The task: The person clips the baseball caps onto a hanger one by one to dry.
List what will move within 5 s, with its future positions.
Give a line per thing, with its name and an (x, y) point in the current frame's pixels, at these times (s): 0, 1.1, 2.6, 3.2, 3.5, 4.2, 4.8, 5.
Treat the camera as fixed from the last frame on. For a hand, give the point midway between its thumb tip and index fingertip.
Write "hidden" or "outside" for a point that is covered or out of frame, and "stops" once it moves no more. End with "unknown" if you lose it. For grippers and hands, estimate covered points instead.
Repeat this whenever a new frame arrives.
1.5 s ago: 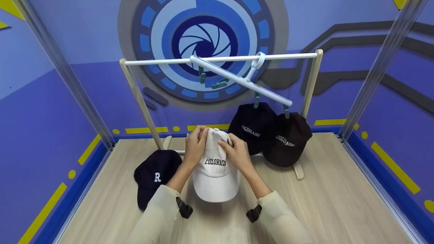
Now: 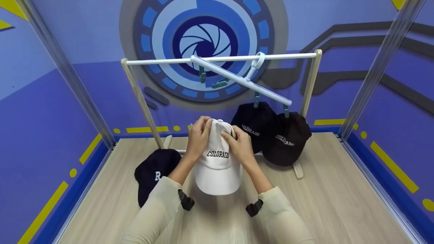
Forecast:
white Colorado baseball cap: (218, 157) (222, 157) (223, 155) (219, 148) (220, 144) (217, 134) stops
left hand: (214, 123) (219, 122) (221, 120) (219, 112) (218, 108) (220, 96) (222, 88) (224, 85)
right hand: (225, 134) (229, 132) (232, 131) (229, 124) (229, 120) (230, 111) (233, 111) (234, 113)

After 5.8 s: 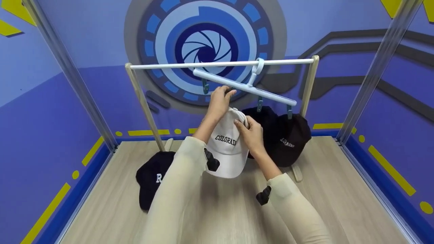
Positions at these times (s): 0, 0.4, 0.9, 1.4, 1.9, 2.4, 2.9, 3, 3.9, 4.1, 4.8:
white Colorado baseball cap: (227, 144) (231, 148) (232, 147) (231, 142) (232, 139) (232, 139) (230, 138) (230, 137) (231, 129) (226, 120) (226, 120)
left hand: (236, 93) (229, 97) (231, 99) (231, 100) (233, 101) (235, 101) (237, 102) (236, 102) (227, 106) (228, 112) (231, 146)
right hand: (239, 123) (243, 130) (243, 130) (243, 124) (243, 120) (244, 121) (246, 124) (247, 124) (252, 137) (250, 143) (245, 157)

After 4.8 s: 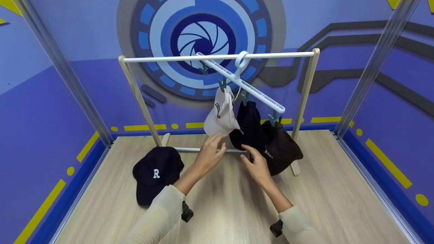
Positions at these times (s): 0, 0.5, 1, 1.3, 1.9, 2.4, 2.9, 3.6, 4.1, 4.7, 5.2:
left hand: (229, 141) (227, 156) (224, 164) (223, 165) (221, 170) (215, 172) (207, 171) (203, 174) (201, 174) (193, 174) (186, 175)
right hand: (244, 152) (242, 157) (239, 160) (236, 162) (235, 166) (231, 168) (225, 170) (221, 174) (218, 173) (212, 173) (203, 177)

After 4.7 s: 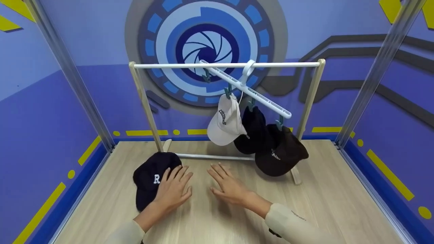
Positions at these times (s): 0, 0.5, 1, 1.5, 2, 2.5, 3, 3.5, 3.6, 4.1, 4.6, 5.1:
navy baseball cap with letter R: (155, 179) (155, 179) (155, 179) (155, 179) (155, 179) (155, 179) (155, 179) (155, 179) (155, 179) (158, 181) (160, 181) (162, 186)
left hand: (194, 181) (186, 181) (183, 180) (175, 179) (169, 178) (163, 175) (160, 171) (158, 167) (158, 167) (154, 162) (154, 161) (159, 163)
right hand: (212, 180) (204, 183) (203, 174) (196, 169) (191, 168) (189, 166) (183, 165) (179, 163) (179, 164) (178, 162) (177, 160) (178, 164)

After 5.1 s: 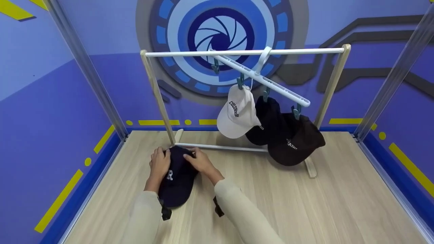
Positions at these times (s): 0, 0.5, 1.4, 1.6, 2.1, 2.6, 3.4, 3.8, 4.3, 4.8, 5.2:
navy baseball cap with letter R: (175, 176) (175, 178) (175, 181) (175, 182) (175, 184) (175, 183) (185, 178) (189, 177) (192, 176) (197, 173) (202, 170)
left hand: (171, 153) (171, 153) (172, 153) (171, 153) (171, 154) (170, 158) (176, 153) (180, 152) (183, 152) (188, 150) (192, 147)
right hand: (190, 154) (188, 156) (186, 158) (184, 158) (185, 160) (185, 161) (193, 153) (197, 151) (200, 149) (204, 146) (208, 142)

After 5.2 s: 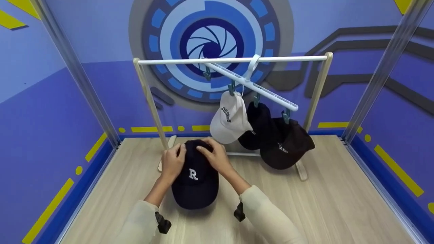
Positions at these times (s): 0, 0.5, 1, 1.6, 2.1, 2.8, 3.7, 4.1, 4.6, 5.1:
navy baseball cap with letter R: (195, 175) (200, 171) (205, 166) (206, 158) (208, 152) (213, 149) (216, 140) (216, 137) (218, 133) (219, 134)
left hand: (185, 152) (191, 149) (196, 143) (201, 132) (205, 125) (208, 122) (212, 112) (214, 107) (216, 104) (211, 93)
right hand: (201, 147) (207, 145) (213, 140) (218, 132) (221, 125) (225, 123) (228, 115) (227, 112) stops

